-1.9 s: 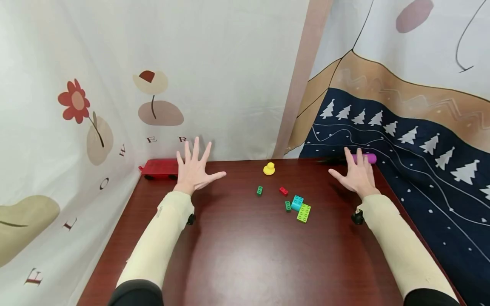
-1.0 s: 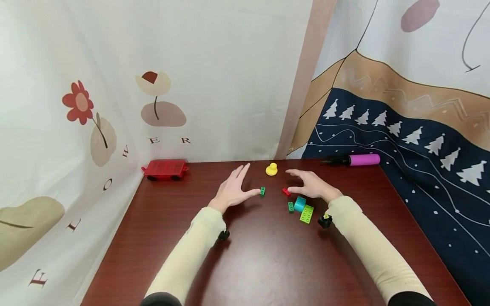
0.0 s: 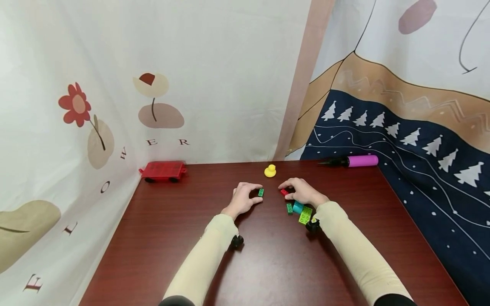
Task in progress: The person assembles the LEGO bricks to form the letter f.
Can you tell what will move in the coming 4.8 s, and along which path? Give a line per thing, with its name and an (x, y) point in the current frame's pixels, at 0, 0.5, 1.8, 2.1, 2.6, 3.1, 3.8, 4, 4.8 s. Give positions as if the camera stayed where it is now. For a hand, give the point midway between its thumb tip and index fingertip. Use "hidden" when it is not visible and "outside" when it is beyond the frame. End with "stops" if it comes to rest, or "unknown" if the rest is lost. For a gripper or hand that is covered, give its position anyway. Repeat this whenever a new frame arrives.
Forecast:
small red LEGO brick: (284, 192) (284, 190) (263, 194) stops
right hand: (275, 193) (275, 191) (254, 197) (253, 197) (254, 196) (252, 196) (253, 197) (253, 197) (276, 192)

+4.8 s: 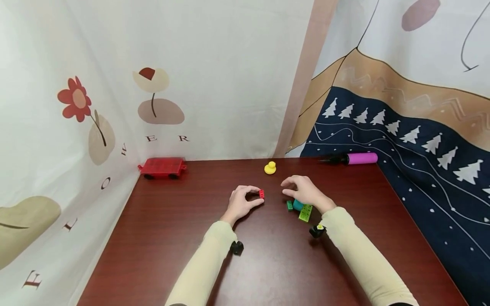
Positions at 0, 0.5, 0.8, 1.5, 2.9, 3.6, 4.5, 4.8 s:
long lime green LEGO brick: (305, 213) (305, 213) (305, 213) (307, 208) (308, 194) (278, 188) (266, 196) (265, 196)
right hand: (276, 189) (287, 199) (290, 204) (298, 204) (299, 192) (269, 187) (254, 195) (253, 195)

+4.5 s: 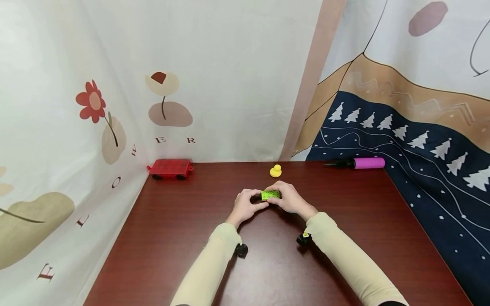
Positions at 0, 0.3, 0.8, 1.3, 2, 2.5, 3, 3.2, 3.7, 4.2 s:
right hand: (260, 197) (258, 197) (258, 197) (257, 197) (258, 197) (260, 194) (280, 191) (283, 198) (283, 210) (283, 201)

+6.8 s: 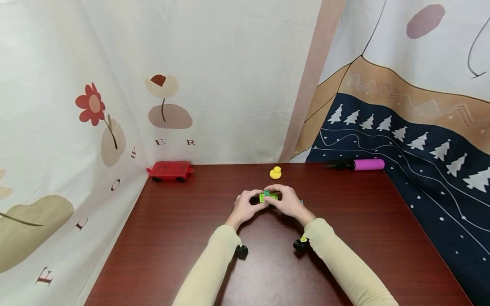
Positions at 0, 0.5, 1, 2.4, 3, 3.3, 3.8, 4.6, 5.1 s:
cyan LEGO brick: (300, 207) (300, 207) (300, 207) (300, 207) (299, 206) (298, 207) (298, 205) (286, 185) (276, 186)
right hand: (258, 194) (258, 195) (258, 195) (287, 191) (290, 206) (288, 206) (289, 205) (279, 185) (269, 185)

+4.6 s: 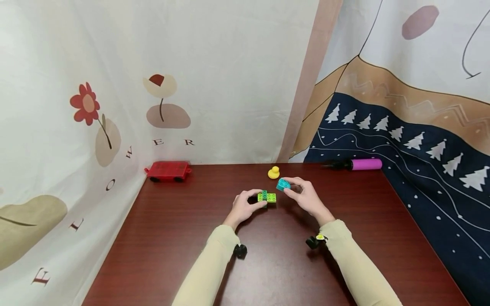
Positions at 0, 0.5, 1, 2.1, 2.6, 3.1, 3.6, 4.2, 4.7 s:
cyan LEGO brick: (283, 184) (274, 185) (268, 190) (269, 191) (268, 192) (268, 192) (268, 192) (269, 191) (271, 187)
right hand: (277, 185) (266, 185) (260, 189) (259, 191) (258, 192) (258, 193) (257, 193) (258, 192) (261, 187)

